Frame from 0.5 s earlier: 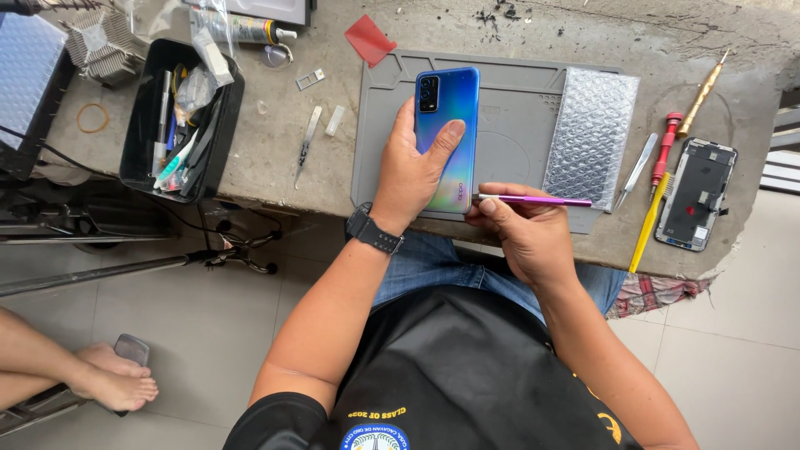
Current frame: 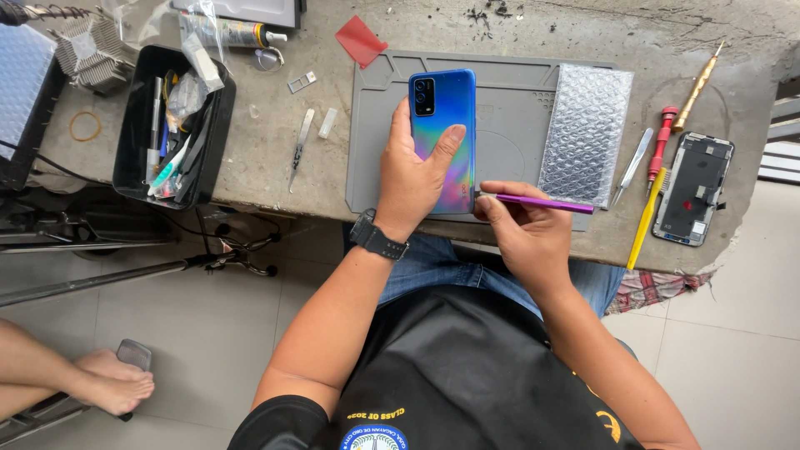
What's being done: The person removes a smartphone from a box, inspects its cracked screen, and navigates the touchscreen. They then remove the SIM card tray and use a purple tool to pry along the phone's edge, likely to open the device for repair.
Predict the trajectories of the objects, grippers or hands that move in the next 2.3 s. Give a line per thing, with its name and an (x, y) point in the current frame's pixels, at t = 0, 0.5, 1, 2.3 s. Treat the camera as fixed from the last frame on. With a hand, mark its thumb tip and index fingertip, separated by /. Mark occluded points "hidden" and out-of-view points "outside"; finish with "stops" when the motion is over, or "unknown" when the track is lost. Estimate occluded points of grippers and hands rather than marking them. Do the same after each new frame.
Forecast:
left hand: (463, 125)/(421, 91) (466, 130)/(423, 92) (463, 132)/(426, 93) (470, 163)/(423, 88)

